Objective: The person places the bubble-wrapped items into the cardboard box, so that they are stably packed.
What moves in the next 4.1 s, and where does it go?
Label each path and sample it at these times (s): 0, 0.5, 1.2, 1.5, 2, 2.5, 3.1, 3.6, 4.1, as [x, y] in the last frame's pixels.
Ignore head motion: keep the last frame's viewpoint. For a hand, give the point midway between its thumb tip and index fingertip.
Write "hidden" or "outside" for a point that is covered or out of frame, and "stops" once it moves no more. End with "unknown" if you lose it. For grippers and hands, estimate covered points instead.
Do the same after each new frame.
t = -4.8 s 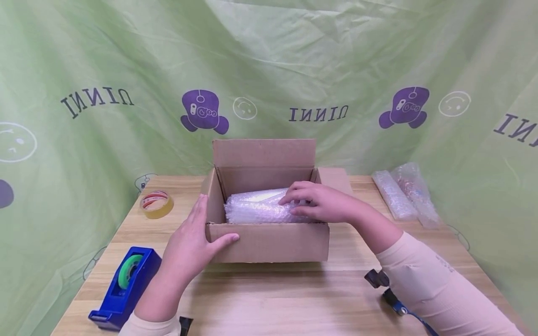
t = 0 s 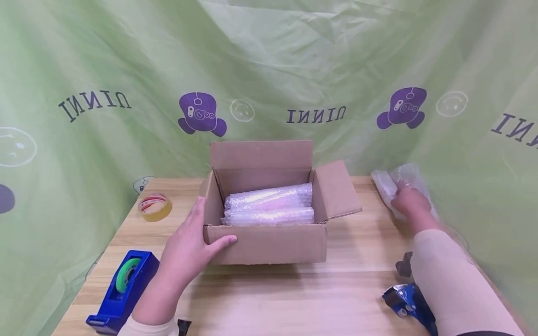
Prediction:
slim bubble-wrapped item with red mark: hidden [391, 186] [359, 146] [322, 137] [268, 169] [266, 187] stops

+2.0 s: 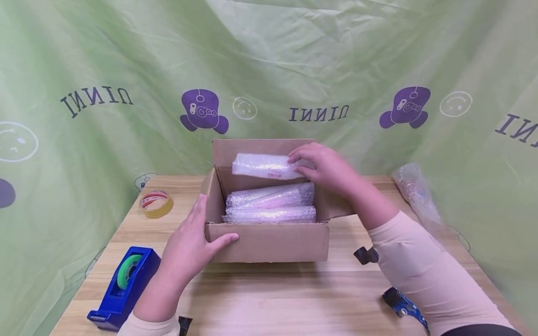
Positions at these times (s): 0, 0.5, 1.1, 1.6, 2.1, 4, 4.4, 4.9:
slim bubble-wrapped item with red mark: [271, 167] [268, 186] stops
bubble-wrap pouch with orange-pink item: [417, 194] [417, 194] [417, 194] [417, 194] [417, 194] [417, 190] [408, 169] [378, 137]
right hand: [293, 167] [285, 184] [284, 186] [283, 186] [291, 172] [435, 203] [430, 181] [404, 153]

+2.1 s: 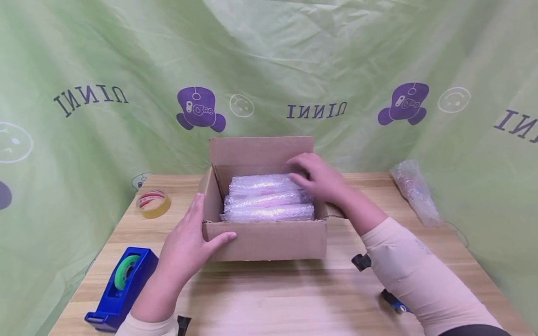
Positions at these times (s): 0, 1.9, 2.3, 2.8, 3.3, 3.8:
bubble-wrap pouch with orange-pink item: [416, 191] [416, 187] [407, 166] [376, 134] [291, 156] [257, 192]
right hand: [289, 170] [433, 200] [429, 178] [403, 151] [331, 166] [295, 194]

